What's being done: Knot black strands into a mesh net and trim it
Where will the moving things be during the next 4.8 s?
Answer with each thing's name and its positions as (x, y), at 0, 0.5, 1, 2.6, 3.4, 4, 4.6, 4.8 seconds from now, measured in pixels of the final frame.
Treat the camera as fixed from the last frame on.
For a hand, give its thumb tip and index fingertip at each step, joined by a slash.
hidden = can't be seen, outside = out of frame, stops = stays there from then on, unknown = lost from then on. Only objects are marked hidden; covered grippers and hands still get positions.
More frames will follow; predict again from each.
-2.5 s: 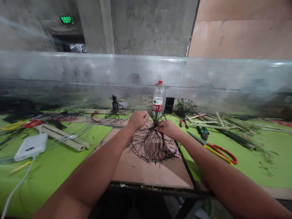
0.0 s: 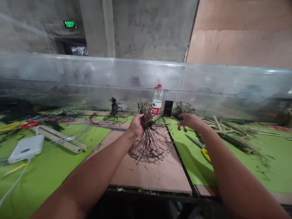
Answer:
black mesh net: (150, 140) (151, 144) (154, 148) (155, 152) (155, 152) (154, 152) (154, 152) (156, 151)
left hand: (145, 114)/(148, 110) (152, 115)/(158, 114) (160, 120)/(162, 116) (161, 119)/(164, 116) (161, 121)/(164, 118) (161, 118)/(162, 115) (154, 112)/(154, 110) (159, 124)/(155, 125)
right hand: (177, 123)/(178, 117) (155, 124)/(154, 123) unknown

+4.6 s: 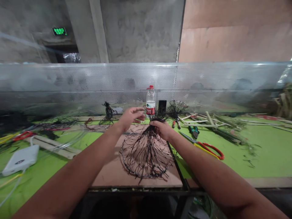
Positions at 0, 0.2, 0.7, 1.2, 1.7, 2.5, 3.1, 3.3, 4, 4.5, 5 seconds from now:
black mesh net: (146, 152) (148, 150) (150, 151) (147, 151) (146, 152) (140, 159) (139, 159) (138, 159) (141, 161) (142, 161) (140, 158)
left hand: (144, 114)/(145, 112) (149, 124)/(145, 126) (148, 139)/(145, 142) (145, 126)/(141, 131) (157, 118)/(152, 123) (155, 140)/(158, 131) (151, 132)/(150, 130) (149, 129)/(146, 130) (154, 132)/(149, 135) (148, 124)/(149, 132) (143, 120)/(144, 126)
right hand: (151, 123)/(154, 124) (151, 121)/(156, 124) (151, 122)/(157, 125) (149, 124)/(155, 127) (148, 126)/(151, 122) (147, 128)/(149, 127) (148, 124)/(152, 126) (155, 118)/(158, 120) (149, 126)/(146, 122) (149, 126)/(146, 121) (149, 125)/(150, 127)

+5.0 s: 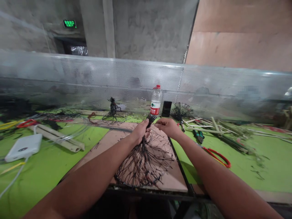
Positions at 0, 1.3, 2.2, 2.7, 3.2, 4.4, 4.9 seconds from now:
left hand: (149, 119)/(149, 125) (162, 138)/(160, 143) (162, 133)/(157, 139) (158, 133)/(154, 142) (159, 137)/(155, 141) (145, 117)/(144, 120) (145, 116)/(144, 120)
right hand: (156, 125)/(156, 127) (162, 129)/(160, 130) (161, 131)/(162, 132) (161, 131)/(161, 133) (162, 126)/(159, 127) (151, 129)/(151, 131) (151, 131)/(150, 134)

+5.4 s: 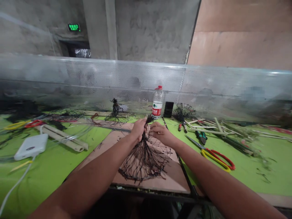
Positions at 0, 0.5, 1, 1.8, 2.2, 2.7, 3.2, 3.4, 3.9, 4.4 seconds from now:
left hand: (148, 117)/(147, 123) (147, 118)/(147, 123) (156, 124)/(154, 129) (157, 133)/(153, 136) (150, 125)/(149, 130) (154, 123)/(151, 127) (157, 132)/(156, 135) (153, 128)/(152, 131) (148, 120)/(147, 122) (151, 124)/(149, 126)
right hand: (150, 134)/(150, 137) (153, 128)/(154, 131) (160, 124)/(162, 127) (160, 125)/(160, 128) (152, 131)/(155, 135) (158, 128)/(160, 131) (158, 127)/(159, 130) (154, 130)/(156, 132) (152, 131)/(153, 135) (153, 132)/(155, 134)

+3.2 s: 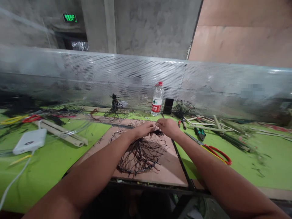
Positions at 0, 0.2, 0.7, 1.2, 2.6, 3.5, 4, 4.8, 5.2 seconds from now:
left hand: (157, 128)/(156, 131) (153, 125)/(152, 127) (148, 117)/(147, 118) (151, 120)/(149, 122) (156, 133)/(154, 132) (156, 137)/(157, 135) (155, 137)/(156, 119) (156, 136)/(159, 128) (153, 130)/(152, 129)
right hand: (158, 123)/(159, 126) (154, 126)/(155, 128) (152, 127)/(153, 131) (153, 128)/(155, 130) (153, 128)/(160, 133) (154, 127)/(160, 132) (154, 129)/(157, 130) (156, 129)/(159, 132) (156, 130)/(154, 127)

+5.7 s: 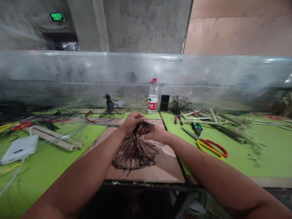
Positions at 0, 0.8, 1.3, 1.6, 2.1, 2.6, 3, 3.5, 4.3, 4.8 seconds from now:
left hand: (146, 119)/(144, 120) (145, 131)/(146, 128) (144, 136)/(143, 134) (143, 135)/(145, 130) (144, 136)/(142, 139) (145, 136)/(140, 140) (146, 137)/(141, 141) (144, 131)/(140, 135) (144, 128)/(143, 130) (143, 129)/(144, 128)
right hand: (141, 138)/(139, 134) (149, 130)/(153, 133) (149, 134)/(147, 136) (147, 132)/(148, 133) (148, 132)/(148, 134) (148, 131)/(148, 133) (146, 132)/(145, 135) (145, 130)/(142, 127) (145, 130)/(145, 131) (145, 130)/(144, 131)

